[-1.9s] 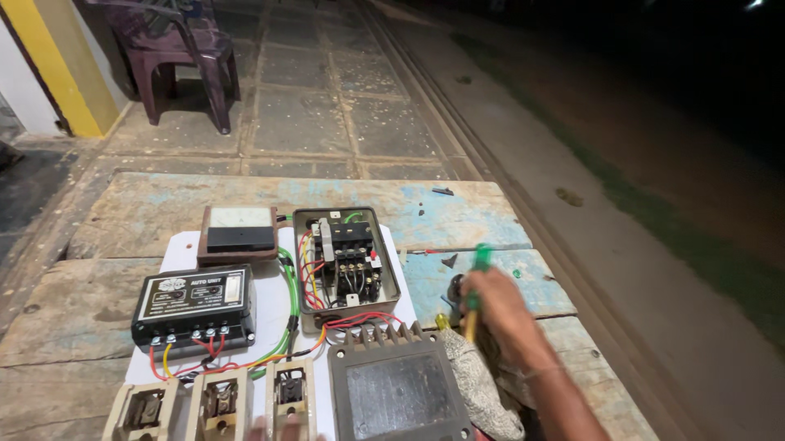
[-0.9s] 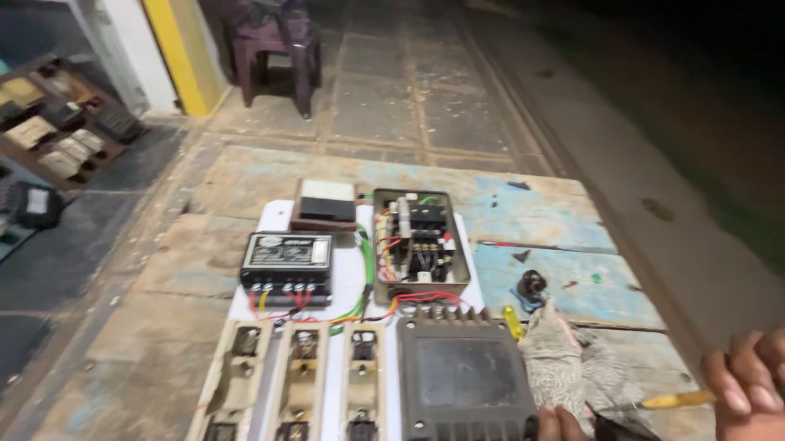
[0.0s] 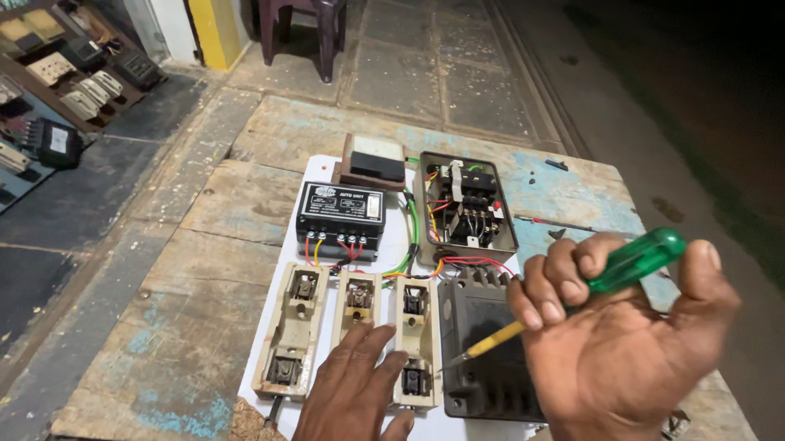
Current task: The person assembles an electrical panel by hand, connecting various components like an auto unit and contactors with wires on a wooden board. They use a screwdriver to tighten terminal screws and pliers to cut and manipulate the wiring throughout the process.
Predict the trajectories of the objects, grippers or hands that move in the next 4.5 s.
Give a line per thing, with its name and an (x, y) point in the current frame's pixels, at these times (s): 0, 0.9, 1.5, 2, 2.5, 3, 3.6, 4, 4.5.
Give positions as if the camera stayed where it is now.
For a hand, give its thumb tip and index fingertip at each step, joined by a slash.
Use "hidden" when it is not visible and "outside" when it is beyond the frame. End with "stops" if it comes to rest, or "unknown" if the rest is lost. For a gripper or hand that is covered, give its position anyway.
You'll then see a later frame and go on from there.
green-handled screwdriver: (558, 306) (512, 308) (510, 315) (496, 316) (490, 315) (493, 237) (482, 228) (476, 229) (458, 234)
left hand: (404, 417)/(399, 356) (413, 439)/(412, 366) (413, 440)/(416, 367) (414, 440)/(416, 363) (413, 439)/(413, 365) (390, 322)/(410, 278) (393, 298)/(424, 276) (394, 297)/(423, 277) (352, 260)/(369, 230)
right hand: (715, 252)/(595, 281) (633, 244)/(536, 287) (633, 258)/(524, 311) (612, 248)/(510, 306) (577, 252)/(506, 301) (587, 167)/(527, 191) (563, 154)/(513, 177) (552, 156)/(506, 184) (530, 173)/(502, 178)

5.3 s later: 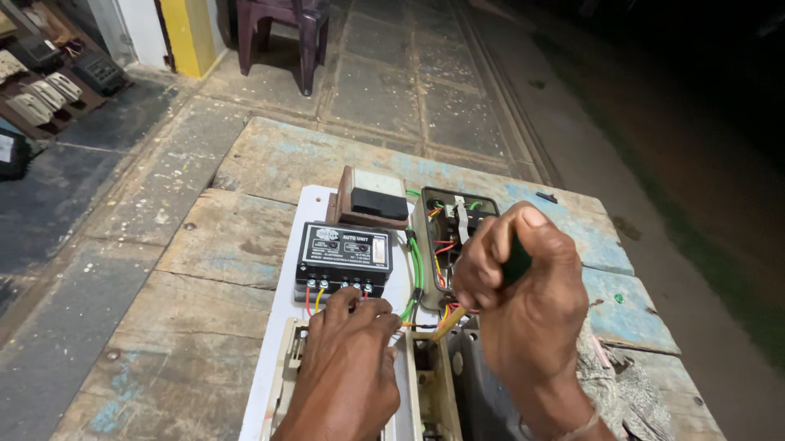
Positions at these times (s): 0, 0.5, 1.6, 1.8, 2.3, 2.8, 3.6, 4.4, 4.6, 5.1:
green-handled screwdriver: (478, 294) (492, 302) (497, 303) (491, 291) (483, 285) (493, 297) (496, 298) (492, 305) (491, 292) (494, 300)
left hand: (381, 355)/(395, 320) (386, 361)/(397, 319) (390, 363)/(405, 323) (387, 360)/(400, 319) (388, 359)/(399, 317) (393, 350)/(407, 314) (399, 369)/(405, 326) (399, 370)/(375, 315) stops
right hand: (541, 222)/(511, 262) (556, 217)/(534, 284) (547, 177)/(529, 270) (561, 187)/(521, 260) (554, 187)/(511, 238) (559, 192)/(526, 245) (568, 188)/(520, 250) (550, 179)/(515, 277) (577, 197)/(523, 243) (585, 206)/(533, 250)

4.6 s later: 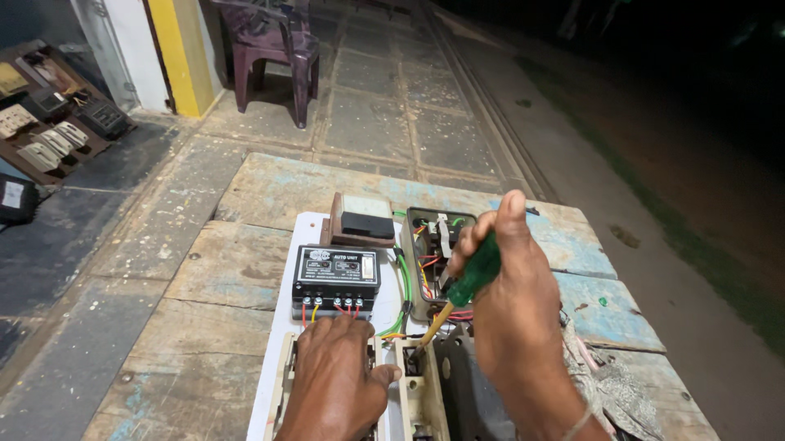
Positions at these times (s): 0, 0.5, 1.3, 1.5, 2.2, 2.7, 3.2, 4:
green-handled screwdriver: (460, 294) (464, 301) (466, 304) (456, 305) (521, 332) (520, 333) (518, 333) (477, 319)
right hand: (526, 207)/(485, 249) (532, 215)/(494, 255) (545, 216)/(493, 261) (513, 194)/(483, 272) (635, 265)/(587, 294) (628, 268)/(582, 292) (620, 268)/(579, 292) (539, 245)/(512, 272)

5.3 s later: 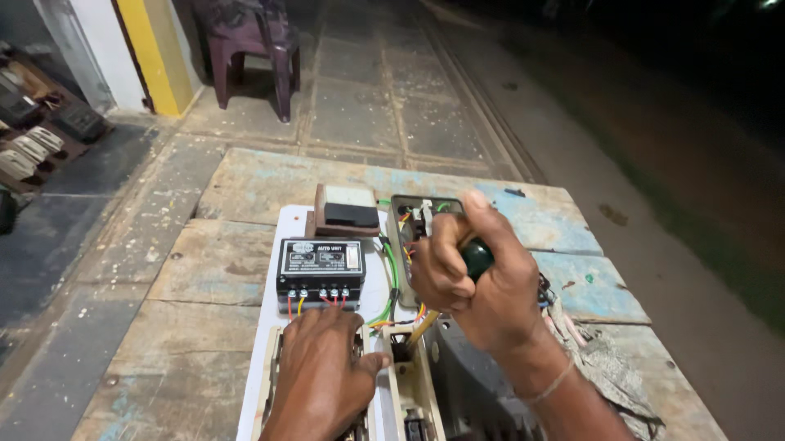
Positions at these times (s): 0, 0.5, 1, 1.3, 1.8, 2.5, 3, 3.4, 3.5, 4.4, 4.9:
green-handled screwdriver: (446, 294) (456, 293) (449, 287) (445, 284) (470, 291) (491, 297) (518, 287) (514, 292) (512, 291) (508, 293) (505, 295)
left hand: (382, 360)/(361, 319) (380, 356)/(362, 314) (381, 351)/(362, 314) (381, 354)/(361, 315) (382, 358)/(363, 317) (373, 309)/(390, 264) (374, 325)/(387, 275) (357, 308)/(388, 269) (366, 316)/(393, 267) (386, 321)/(384, 279) (393, 321)/(384, 281)
right hand: (478, 182)/(467, 267) (517, 195)/(481, 239) (511, 189)/(473, 244) (501, 196)/(458, 239) (540, 180)/(500, 256) (596, 202)/(534, 259) (649, 203)/(582, 255) (628, 222)/(571, 265) (621, 223)/(568, 265) (612, 230)/(557, 269) (608, 229)/(554, 269)

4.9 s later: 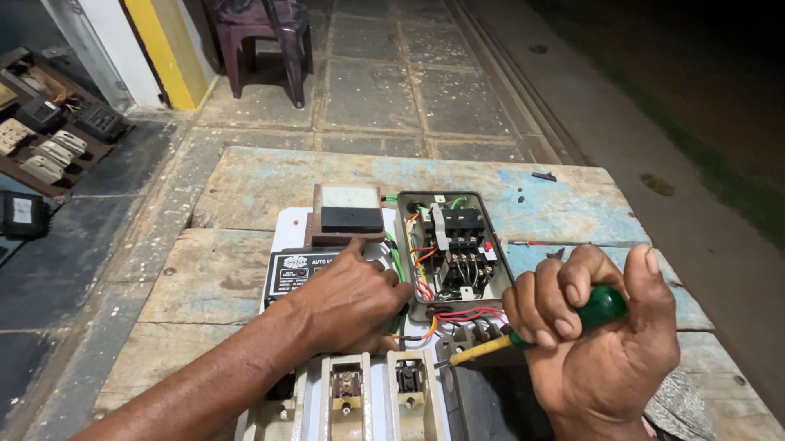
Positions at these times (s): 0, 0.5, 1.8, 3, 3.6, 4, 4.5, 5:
green-handled screwdriver: (520, 337) (518, 340) (471, 286) (474, 354) (467, 333) (479, 351) (475, 353) (474, 355)
bundle of coloured wires: (399, 328) (402, 324) (394, 308) (381, 317) stops
left hand: (395, 349)/(383, 302) (400, 350)/(376, 309) (379, 302)/(387, 289) (341, 342)/(380, 272) (372, 329)/(365, 291) (372, 325)/(361, 297) (374, 325)/(364, 294) (372, 321)/(367, 288)
right hand: (657, 251)/(583, 305) (640, 253)/(579, 305) (427, 288)/(428, 275) (383, 339)/(410, 326) (391, 346)/(404, 334) (386, 333)/(407, 329) (394, 330)/(398, 307) (403, 329)/(400, 316)

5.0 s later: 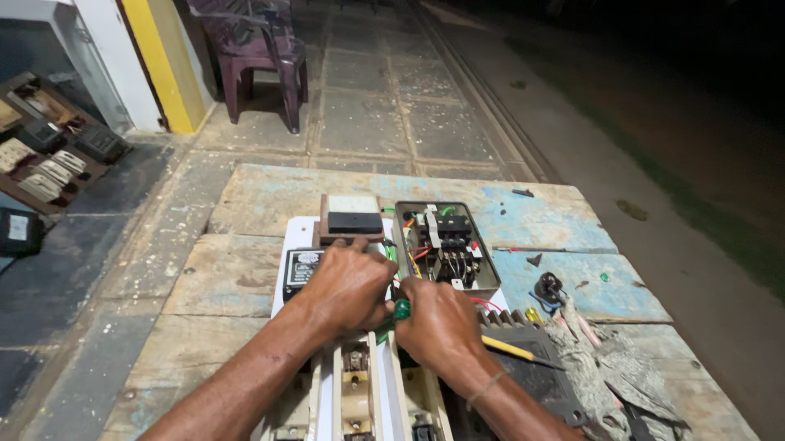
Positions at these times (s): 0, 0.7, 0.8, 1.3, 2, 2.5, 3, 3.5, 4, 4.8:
green-handled screwdriver: (472, 336) (477, 330) (470, 325) (474, 324) (472, 328) (470, 299) (503, 307) (540, 316) (619, 354) (626, 403)
pink-handled pliers: (610, 371) (610, 371) (610, 371) (610, 371) (610, 371) (610, 371) (610, 371) (610, 371) (632, 407) outside
grey patterned rag: (613, 374) (613, 374) (613, 374) (613, 374) (613, 374) (613, 374) (613, 374) (613, 374) (672, 388) (669, 378)
bundle of coloured wires: (391, 306) (392, 305) (392, 304) (394, 308) (393, 309) (394, 306) (398, 300) (413, 303) stops
left hand: (382, 309)/(377, 281) (384, 319)/(392, 260) (380, 317)/(397, 256) (376, 310)/(404, 264) (373, 312)/(410, 250) (384, 310)/(404, 254) (410, 316)/(419, 274) (554, 334)/(560, 324) (615, 374)/(616, 341) (646, 401)/(639, 388)
right hand: (411, 315)/(407, 304) (388, 326)/(415, 315) (389, 325)/(412, 312) (403, 327)/(420, 319) (406, 326)/(414, 319) (406, 299)/(420, 305) (488, 239)/(478, 264) (602, 301)/(594, 303) outside/(660, 422) outside

